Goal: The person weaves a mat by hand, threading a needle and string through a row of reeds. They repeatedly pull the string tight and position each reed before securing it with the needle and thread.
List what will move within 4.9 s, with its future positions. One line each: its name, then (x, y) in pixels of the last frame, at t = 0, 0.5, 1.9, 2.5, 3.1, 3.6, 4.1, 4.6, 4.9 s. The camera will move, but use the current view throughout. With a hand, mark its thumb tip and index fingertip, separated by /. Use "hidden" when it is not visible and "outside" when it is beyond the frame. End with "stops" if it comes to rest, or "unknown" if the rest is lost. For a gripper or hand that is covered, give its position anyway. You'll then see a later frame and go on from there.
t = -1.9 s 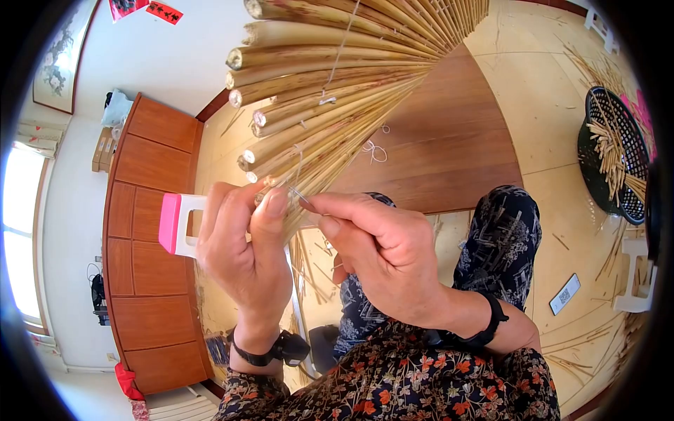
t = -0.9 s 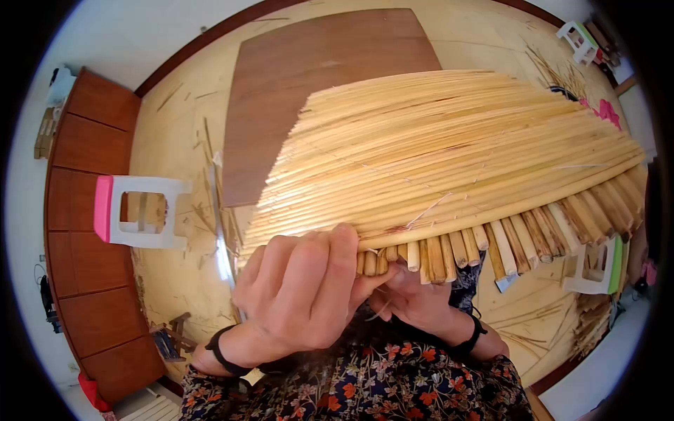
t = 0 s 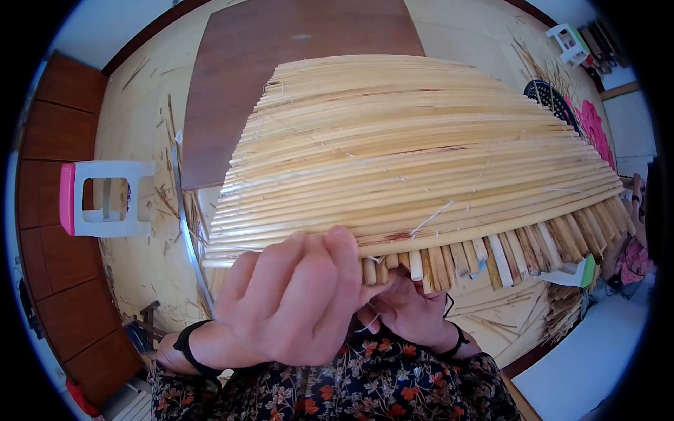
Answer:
reed mat: (400, 163) (393, 163) (388, 161) (387, 162) (378, 152) (360, 148) (347, 144) stops
metal sewing needle: hidden hidden hidden hidden hidden (349, 232) (367, 179) (393, 96) (416, 88)
white string: (369, 322) hidden hidden hidden hidden hidden hidden (344, 224) (364, 207)
left hand: (370, 268)/(332, 229) (367, 267)/(330, 226) (359, 267)/(321, 226) (362, 268)/(325, 223) (349, 259)/(323, 220) (330, 256)/(318, 229) (326, 253)/(313, 232) (331, 254)/(313, 231) (332, 255)/(319, 230)
right hand: (375, 272)/(367, 260) (357, 283)/(352, 279) (353, 272)/(348, 252) (353, 272)/(346, 245) (369, 258)/(371, 240) (391, 266)/(389, 237) (348, 232)/(357, 232) (386, 130)/(379, 159) (428, 89)/(419, 116)

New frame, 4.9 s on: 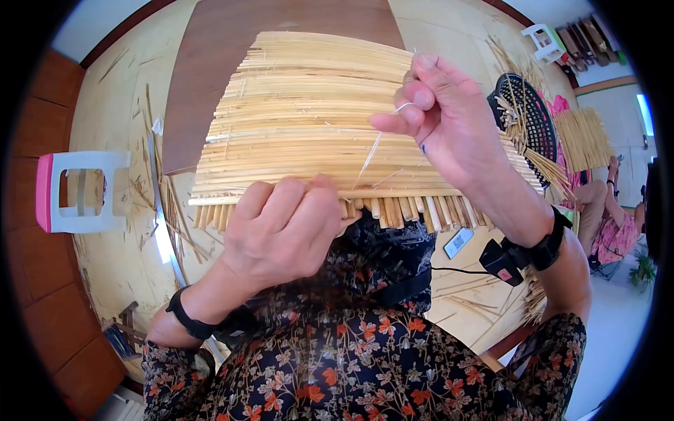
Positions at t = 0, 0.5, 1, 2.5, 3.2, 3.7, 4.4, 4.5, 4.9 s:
reed mat: (339, 116) (342, 114) (310, 67) (327, 49) (344, 51) stops
metal sewing needle: (416, 53) (358, 56) (311, 65) (354, 55) hidden hidden (349, 99) (353, 92) (356, 86)
white string: (371, 154) (384, 183) (332, 107) (329, 86) (334, 110) (336, 119) (344, 116) (345, 112) (345, 105)
left hand: (334, 211)/(323, 182) (325, 196)/(313, 164) (281, 149)/(268, 118) (298, 97)/(291, 68) (278, 102)/(273, 87) (345, 125)/(348, 123) (336, 122)/(343, 128) (336, 119)/(341, 126) (341, 116)/(344, 121)
right hand: (428, 52)/(421, 73) (404, 94)/(398, 102) (323, 70)/(320, 74) (358, 58)/(348, 64) (340, 83)/(338, 88) (350, 88)/(347, 93) (350, 96)/(349, 98) (352, 91)/(351, 93) (357, 83)/(356, 87)

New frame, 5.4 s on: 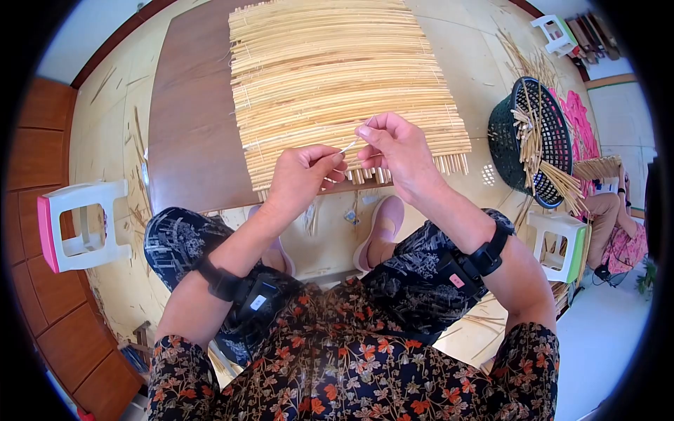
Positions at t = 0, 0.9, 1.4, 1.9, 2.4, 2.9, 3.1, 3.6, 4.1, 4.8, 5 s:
reed mat: (339, 80) (339, 80) (339, 80) (339, 80) (339, 80) (339, 80) (339, 80) (339, 80) (367, 75) (350, 284) (351, 278)
metal sewing needle: (361, 126) (359, 131) (355, 129) (359, 121) (354, 121) (366, 101) (392, 84) (407, 123) (425, 112) (389, 239) (372, 284)
white string: (350, 145) (349, 145) (341, 139) (346, 135) (338, 136) (336, 125) (343, 121) (355, 135) (326, 86) (334, 363) (334, 356)
left hand: (339, 154)/(345, 156) (331, 144)/(339, 146) (316, 127)/(327, 136) (332, 134)/(340, 147) (334, 141)/(338, 136) (322, 134)/(325, 135) (309, 127)/(313, 130) (310, 120)/(312, 123) (318, 103)/(320, 108) (364, 411)/(365, 408) (358, 416)/(365, 413)
right hand: (360, 125)/(363, 127) (361, 124)/(358, 128) (359, 123)/(356, 126) (362, 114)/(358, 116) (359, 111)/(355, 115) (367, 100)/(362, 102) (389, 85)/(382, 88) (409, 117)/(406, 121) (424, 112)/(417, 113) (434, 322)/(434, 320) (414, 355)/(418, 352)

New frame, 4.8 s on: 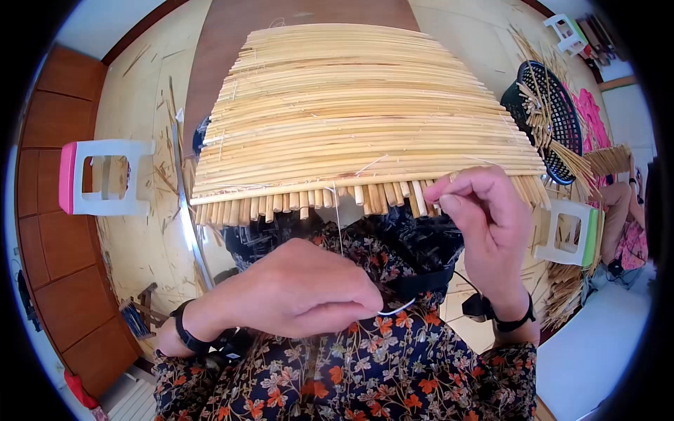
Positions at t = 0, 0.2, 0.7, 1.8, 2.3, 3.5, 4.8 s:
reed mat: (358, 114) (359, 114) (367, 97) (361, 77) stops
metal sewing needle: (395, 122) (381, 156) (333, 263) (352, 247) hidden (360, 173) (351, 204)
white string: (339, 226) (340, 231) (343, 223) (356, 196) (356, 188) (407, 184) (363, 174)
left hand: (371, 308)/(373, 305) (363, 327)/(373, 321) (330, 331)/(349, 332) (337, 267)/(364, 272) (331, 242)/(344, 247) (342, 172)/(342, 165) (347, 201)/(340, 200)
right hand: (445, 189)/(444, 188) (428, 219)/(432, 212) (361, 275)/(360, 257) (377, 261)/(375, 237) (371, 248)/(374, 223) (440, 252)/(435, 250) (354, 211)/(357, 208)

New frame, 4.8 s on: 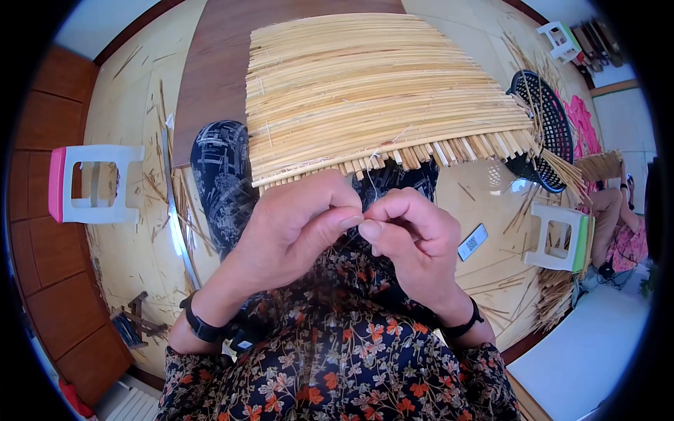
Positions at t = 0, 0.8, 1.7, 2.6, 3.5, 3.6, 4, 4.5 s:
right hand: (364, 224)/(366, 220) (382, 202)/(385, 202) (363, 214)/(377, 221) (362, 211)/(378, 222) (363, 211)/(377, 222) (369, 212)/(377, 219) (369, 211)/(375, 216) (361, 210)/(373, 219)

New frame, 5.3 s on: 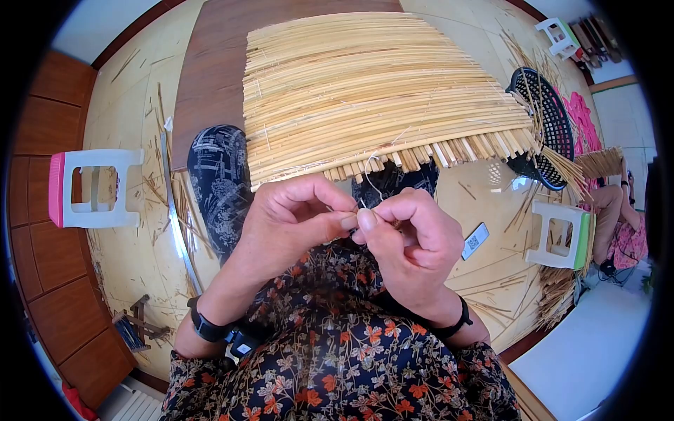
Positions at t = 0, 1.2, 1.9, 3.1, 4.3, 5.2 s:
reed mat: (371, 91) (371, 91) (371, 91) (358, 85) (285, 133) (276, 144)
metal sewing needle: (357, 216) (342, 238) (342, 246) hidden (342, 156) (315, 205)
white string: (375, 187) (358, 197) (356, 194) (394, 127) (332, 183) (302, 204)
left hand: (355, 220)/(351, 210) (339, 201)/(348, 195) (339, 207)/(341, 204) (348, 171)/(357, 131) (286, 214)/(267, 179) (253, 207)/(248, 192)
right hand: (361, 212)/(372, 219) (354, 211)/(352, 212) (349, 224)/(349, 226) (413, 134)/(414, 128) (345, 128)/(342, 125) (337, 189)/(332, 180)

